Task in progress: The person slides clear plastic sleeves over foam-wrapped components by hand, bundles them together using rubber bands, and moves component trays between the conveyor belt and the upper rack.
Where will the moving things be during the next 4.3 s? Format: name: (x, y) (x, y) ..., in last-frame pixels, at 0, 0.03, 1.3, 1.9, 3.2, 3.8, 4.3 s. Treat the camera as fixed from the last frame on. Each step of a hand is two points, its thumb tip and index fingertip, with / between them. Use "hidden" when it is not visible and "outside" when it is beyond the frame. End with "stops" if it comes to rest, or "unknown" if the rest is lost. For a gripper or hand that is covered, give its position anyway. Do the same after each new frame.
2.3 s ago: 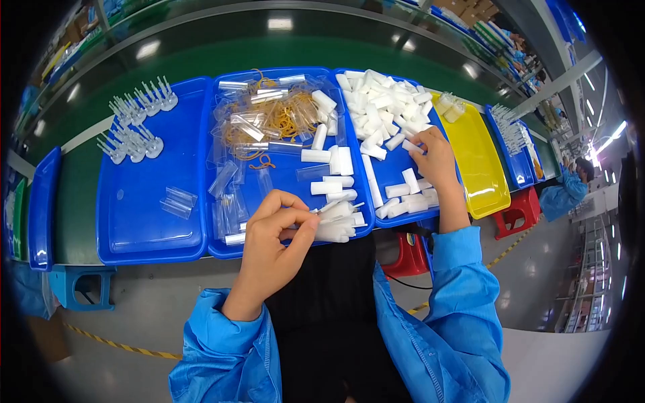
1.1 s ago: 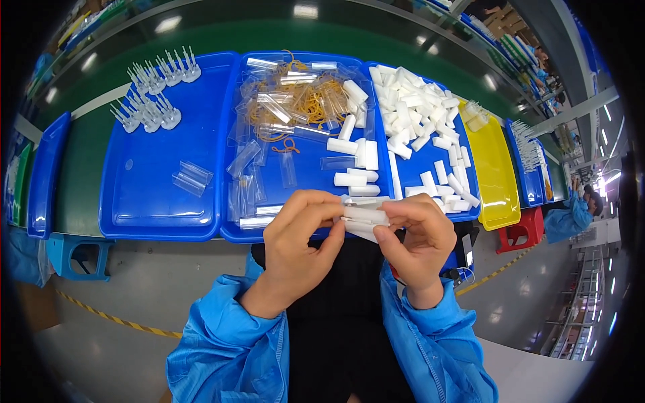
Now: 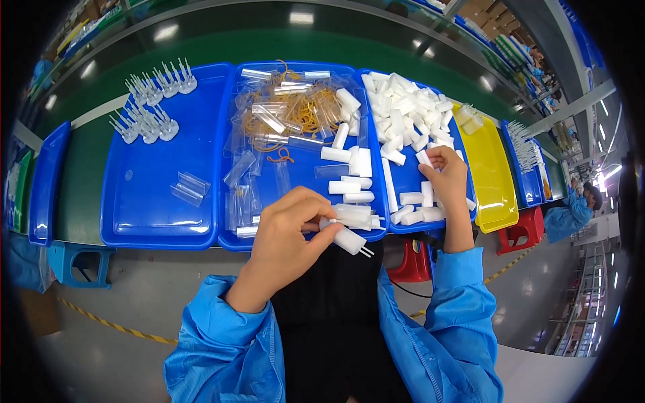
foam-wrapped pronged component: (350, 226) (350, 226) (352, 220) (370, 230) (370, 239) (329, 247) (274, 241)
white foam tube: (424, 160) (423, 162) (353, 217) hidden hidden hidden hidden
left hand: (337, 225)/(331, 216) (336, 225)/(333, 216) (331, 228)/(332, 207) (346, 261)/(347, 211) (348, 262)/(346, 236) (331, 278)/(309, 233) (275, 271)/(266, 242)
right hand: (422, 168)/(429, 155) (422, 168)/(429, 156) (361, 231)/(371, 217) (360, 238)/(368, 166) (329, 263)/(348, 212) (353, 231)/(328, 178) (280, 180)/(274, 165)

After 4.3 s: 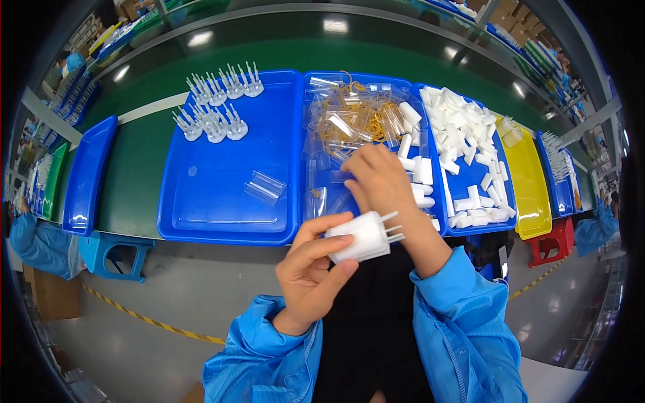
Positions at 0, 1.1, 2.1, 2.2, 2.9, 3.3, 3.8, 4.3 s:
foam-wrapped pronged component: (359, 238) (397, 237) (397, 241) (396, 240) (391, 233) (391, 240) stops
clear plastic sleeve: hidden (445, 252) (437, 232) (439, 230) (434, 231) (439, 233) (432, 237) (429, 238)
left hand: (356, 265)/(353, 238) (399, 255)/(399, 228) (401, 256)/(408, 236) (400, 252)/(404, 234) (392, 245)/(393, 227) (393, 252)/(390, 231) (395, 252)/(396, 231) (394, 257)/(403, 237)
right hand: (351, 184)/(347, 170) (456, 254)/(443, 236) (447, 234)/(432, 229) (449, 233)/(433, 228) (445, 241)/(434, 229) (448, 235)/(448, 220) (437, 237)/(438, 223) (435, 238)/(436, 224)

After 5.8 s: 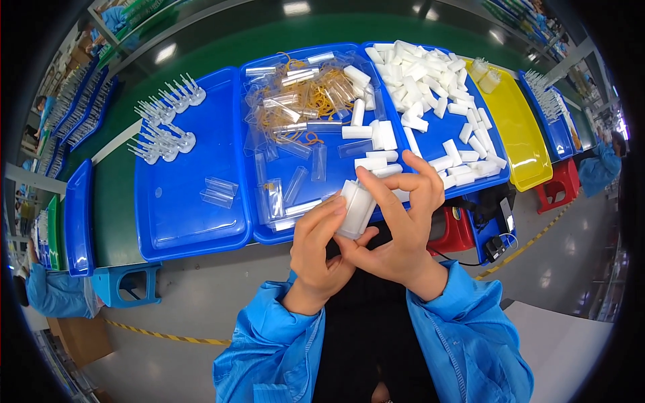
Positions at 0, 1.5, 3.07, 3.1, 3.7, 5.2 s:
foam-wrapped pronged component: (356, 209) (327, 212) (325, 217) (325, 217) (317, 196) (295, 201)
clear plastic sleeve: (357, 208) (405, 180) (394, 202) (393, 201) (369, 185) hidden
left hand: (371, 231)/(341, 209) (344, 234)/(327, 203) (350, 233)/(342, 213) (349, 233)/(341, 213) (322, 209)/(323, 194) (136, 94)/(138, 94)
right hand: (349, 229)/(360, 177) (397, 196)/(397, 164) (420, 202)/(411, 187) (418, 202)/(411, 189) (378, 195)/(381, 181) (194, 32)/(200, 38)

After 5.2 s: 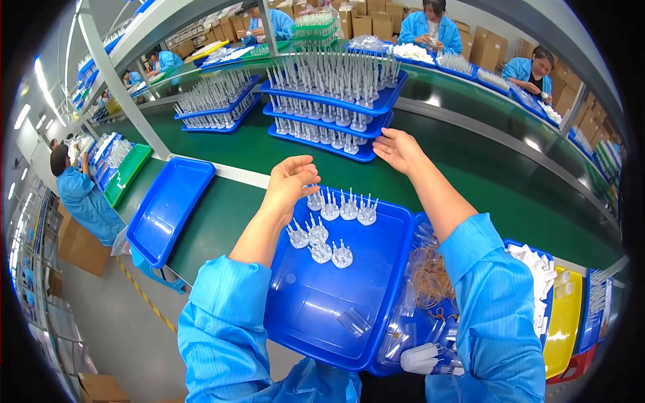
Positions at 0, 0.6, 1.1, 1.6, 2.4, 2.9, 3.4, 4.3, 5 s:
two stacked blue trays of components: (333, 96) (336, 99) (343, 154) hidden hidden hidden hidden hidden hidden
blue tray of pronged components: (322, 139) (322, 139) (322, 139) (322, 139) (322, 139) (322, 139) (408, 146) (597, 264) hidden
left hand: (317, 167)/(311, 160) (286, 177)/(284, 168) (240, 156)/(266, 151) (52, 297)/(73, 239) unknown
right hand: (382, 130)/(380, 134) (396, 142)/(394, 136) (451, 203)/(441, 184) (605, 264)/(580, 255) unknown

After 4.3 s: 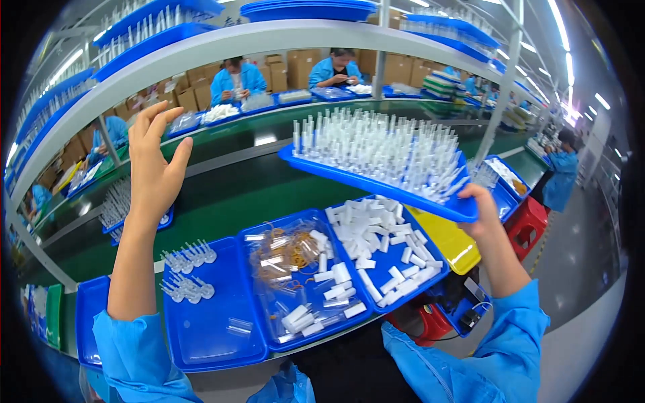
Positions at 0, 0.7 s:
blue tray of pronged components: (378, 161) (468, 25)
left hand: (184, 142)/(179, 112) (245, 208)/(248, 182)
right hand: (460, 193)/(447, 179) (535, 40)/(537, 46)

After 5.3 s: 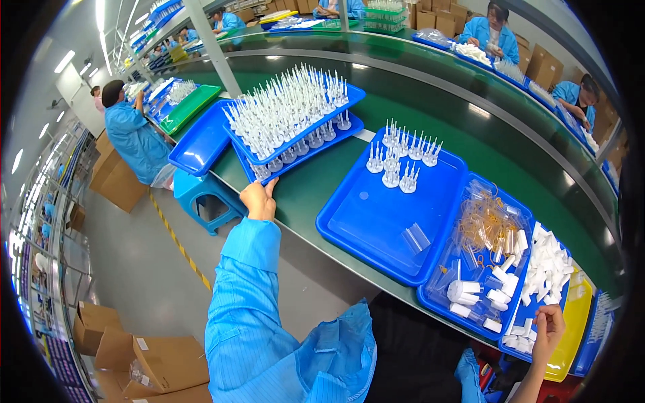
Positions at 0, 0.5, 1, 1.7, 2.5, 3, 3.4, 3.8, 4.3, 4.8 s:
blue tray of pronged components: (292, 113) (278, 127) (280, 126) (296, 144) (257, 129) (262, 124) (283, 127) (283, 127) (283, 127) (278, 133)
left hand: (257, 179)/(259, 176) (254, 202)/(250, 198) (251, 167)/(250, 173) (325, 231)/(324, 225) (215, 175)/(207, 169) (227, 172)/(223, 165) (383, 273)/(389, 265) (422, 298)/(435, 291) (228, 192)/(218, 184) (240, 181)/(234, 168)
right hand: (542, 313)/(541, 313) (542, 330)/(542, 329) (537, 339)/(536, 338) (505, 338)/(510, 331) (491, 332)/(497, 324) (491, 333)/(497, 325) (511, 342)/(517, 338) (519, 349)/(526, 342) (421, 184)/(412, 172) (314, 138)/(331, 122)

